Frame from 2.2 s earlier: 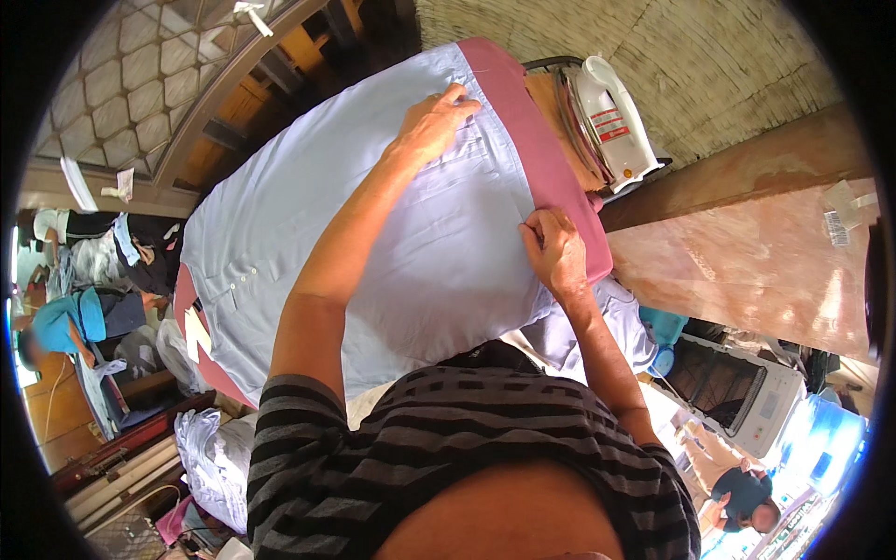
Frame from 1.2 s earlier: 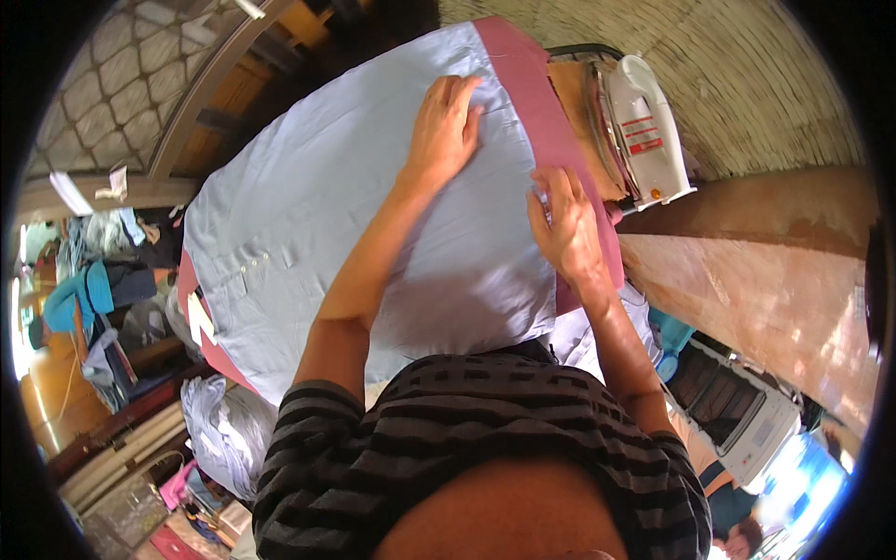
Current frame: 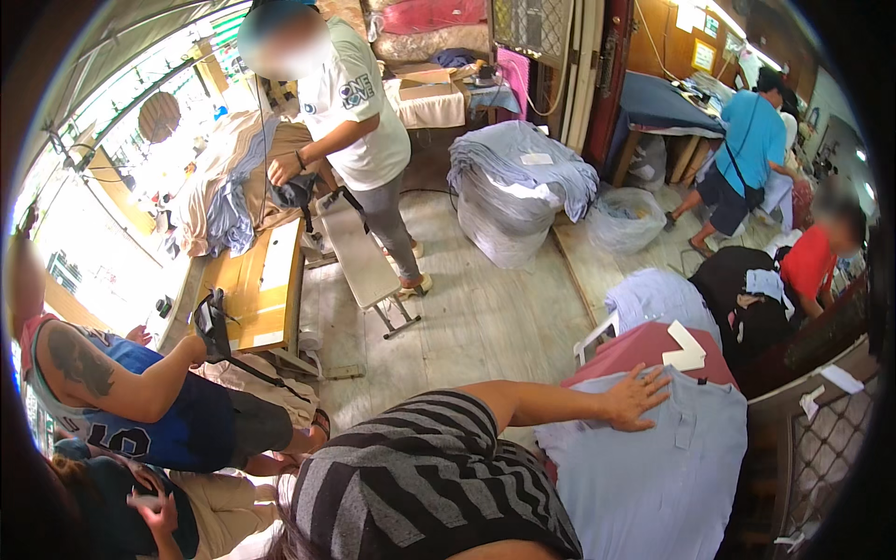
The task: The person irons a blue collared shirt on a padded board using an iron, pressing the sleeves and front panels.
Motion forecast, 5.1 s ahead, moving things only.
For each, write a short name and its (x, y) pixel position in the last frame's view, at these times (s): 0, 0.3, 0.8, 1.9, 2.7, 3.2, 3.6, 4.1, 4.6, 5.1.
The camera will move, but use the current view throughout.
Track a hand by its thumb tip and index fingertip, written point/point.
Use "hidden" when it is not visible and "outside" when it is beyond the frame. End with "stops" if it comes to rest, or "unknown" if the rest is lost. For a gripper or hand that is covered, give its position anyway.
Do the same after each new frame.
right hand: outside (651, 556)/(669, 549) (657, 549)/(672, 542) (660, 554)/(673, 547) (659, 559)/(670, 552) outside/(665, 556) outside/(662, 559) outside outside outside

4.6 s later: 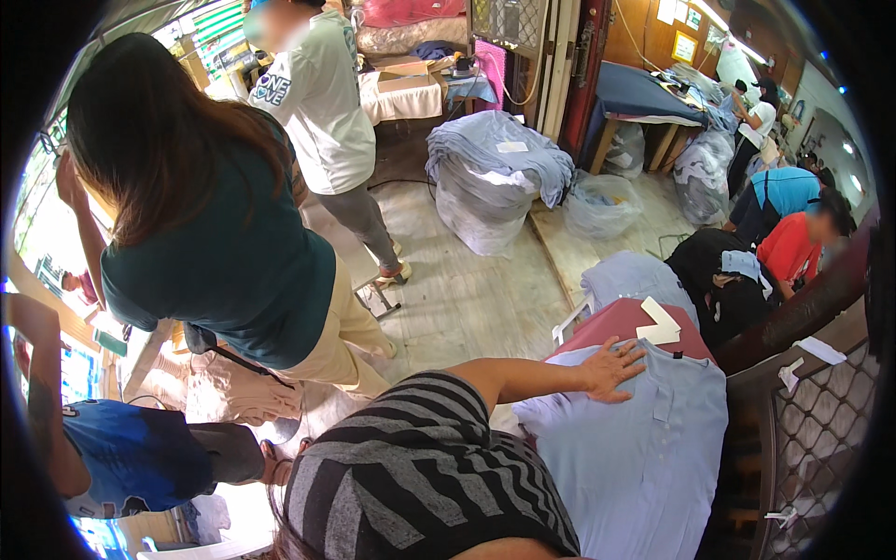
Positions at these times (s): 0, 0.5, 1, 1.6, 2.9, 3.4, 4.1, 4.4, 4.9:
light blue buttoned shirt: (637, 451) (636, 457) (635, 460) (639, 453) (621, 469) (584, 493) (628, 470) (634, 476) (615, 509)
white paper hang tags: (659, 323) (659, 323) (659, 323) (659, 323) (659, 323) (677, 319) (701, 330) (705, 332) (696, 329)
left hand: (627, 397)/(643, 365) (625, 394)/(641, 362) (626, 392)/(643, 359) (627, 396)/(642, 364) (642, 354)/(655, 330) (664, 317)/(676, 310) (709, 368)/(709, 365) (711, 363)/(713, 363) (667, 557)/(671, 558)

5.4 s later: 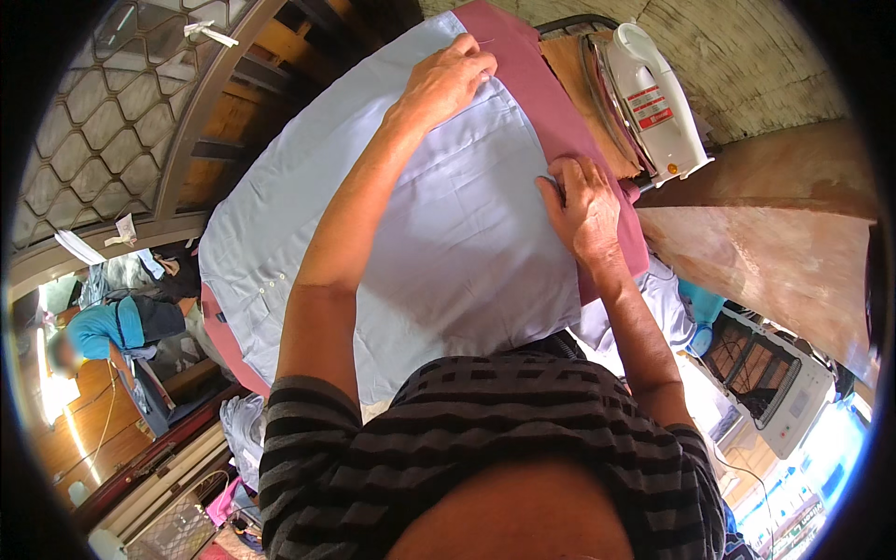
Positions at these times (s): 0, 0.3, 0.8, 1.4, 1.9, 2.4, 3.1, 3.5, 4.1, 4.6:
light blue buttoned shirt: (392, 224) (398, 226) (384, 244) (374, 258) (375, 250) (370, 237) (439, 210) (441, 207) (407, 226) (365, 257)
white clothes iron: (651, 105) (651, 105) (651, 105) (648, 95) (549, 138) (477, 137) (450, 120) (454, 117) (463, 128) (472, 155)
left hand: (483, 74)/(486, 73) (480, 73)/(486, 68) (495, 148)/(480, 116) (514, 187)/(472, 143) (413, 185)/(390, 155) (383, 195)/(357, 166) (373, 193)/(344, 164) (379, 191)/(348, 161) (378, 195)/(357, 160) (357, 198)/(338, 170)
right hand: (545, 183)/(556, 170) (550, 178)/(559, 175) (558, 169)/(557, 159) (644, 66)/(654, 80) (551, 133)/(560, 105) (465, 151)/(485, 121) (385, 137)/(414, 105) (391, 131)/(418, 100) (429, 132)/(452, 109) (480, 147)/(488, 114)

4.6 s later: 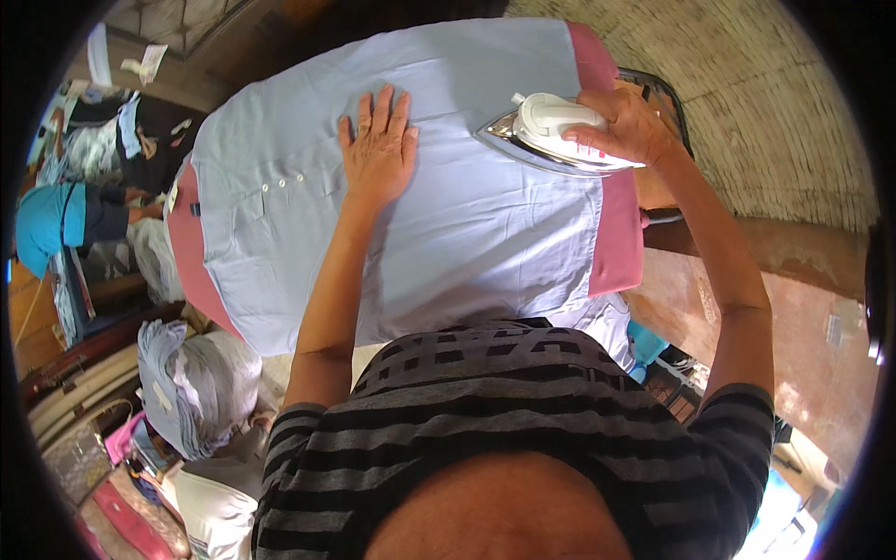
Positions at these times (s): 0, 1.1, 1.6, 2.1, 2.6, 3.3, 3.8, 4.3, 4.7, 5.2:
light blue buttoned shirt: (392, 189) (392, 217) (401, 219) (404, 216) (411, 206) (428, 179) (404, 192) (396, 195) stops
white clothes iron: (560, 136) (561, 114) (596, 130) (578, 137) (582, 136) (671, 151) (677, 161) stops
left hand: (411, 130)/(405, 97) (444, 158)/(444, 151) (454, 156)/(452, 151) (464, 161)/(464, 155) (467, 160)/(462, 155) (464, 167)/(458, 157) (459, 149)/(457, 144) (463, 150)/(456, 142) (460, 141)/(455, 138) (464, 149)/(456, 140)
right hand: (567, 133)/(576, 112) (560, 107)/(562, 90) (607, 125)/(608, 109) (598, 139)/(589, 114) (594, 132)/(591, 115) (681, 128)/(685, 142) (505, 160)/(505, 136) (492, 142)/(495, 139) stops

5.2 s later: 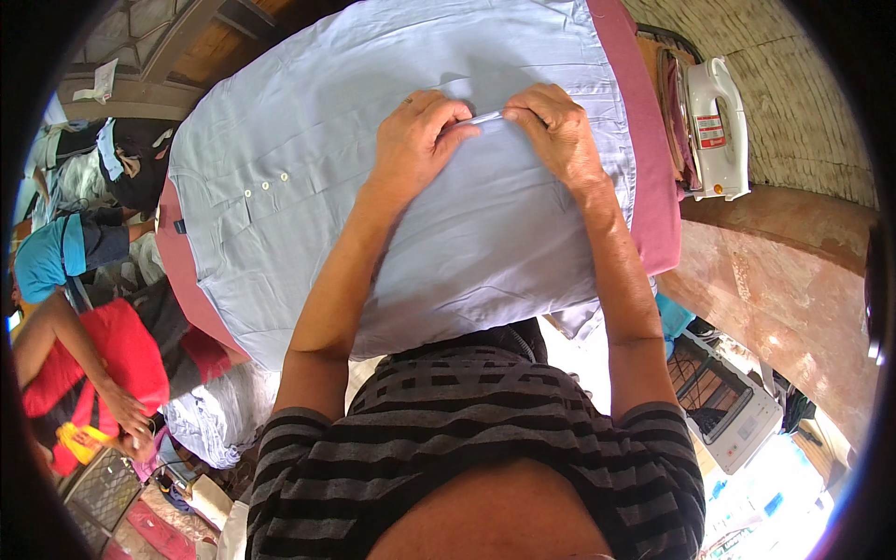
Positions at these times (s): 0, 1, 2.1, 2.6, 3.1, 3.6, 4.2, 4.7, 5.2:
light blue buttoned shirt: (399, 182) (395, 186) (406, 193) (412, 197) (423, 194) (417, 174) (408, 173) (402, 186) (400, 206)
white clothes iron: (714, 129) (714, 129) (714, 129) (714, 129) (714, 129) (705, 126) (664, 107) (576, 118) (571, 118)
left hand: (474, 123)/(464, 114) (473, 123)/(464, 117) (462, 146)/(462, 142) (474, 132)/(463, 131) (468, 142)/(504, 125) (469, 152)/(505, 133) (460, 156)/(494, 138) (458, 148)/(455, 138) (375, 156)/(368, 174)
right hand: (508, 114)/(513, 108) (516, 114)/(512, 108) (542, 133)/(535, 128) (555, 133)/(552, 125) (579, 129)/(577, 106) (712, 103)/(713, 103) (674, 100)/(676, 81) (585, 124)/(595, 96) (572, 118)/(583, 94)

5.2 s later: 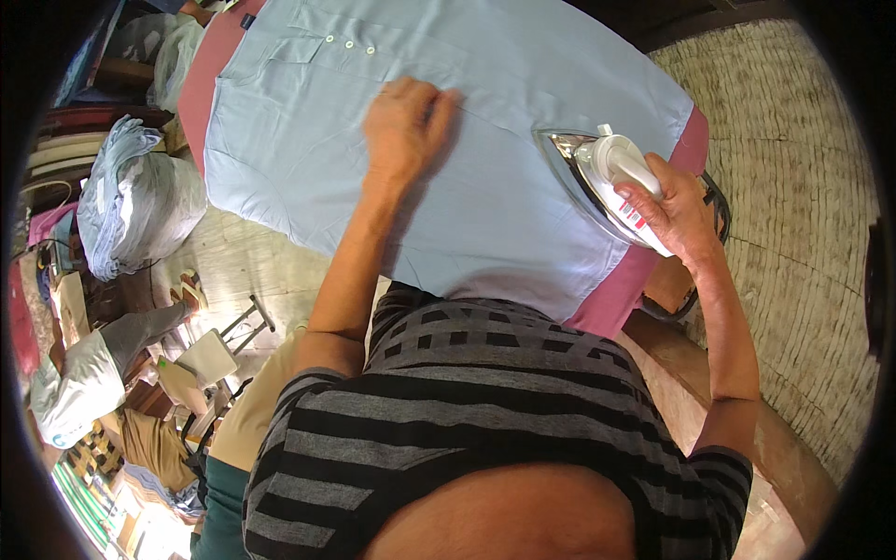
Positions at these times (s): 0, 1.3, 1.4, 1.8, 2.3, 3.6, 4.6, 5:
light blue buttoned shirt: (434, 147) (430, 156) (429, 153) (426, 152) (423, 140) (413, 111) (408, 119) (405, 114)
white clothes iron: (612, 186) (589, 165) (586, 161) (574, 163) (574, 163) (582, 162) (565, 118) (563, 115)
left hand: (451, 96)/(431, 104) (380, 62)/(373, 81) (383, 62)/(377, 81) (386, 64)/(375, 78) (396, 69)/(382, 80) (314, 9)/(302, 19) stops
right hand: (615, 186)/(633, 178) (587, 163)/(606, 157) (582, 159)/(602, 153) (572, 159)/(595, 156) (568, 156)/(595, 154) (586, 164)/(611, 159) (562, 103)/(584, 108) (562, 102)/(585, 105)

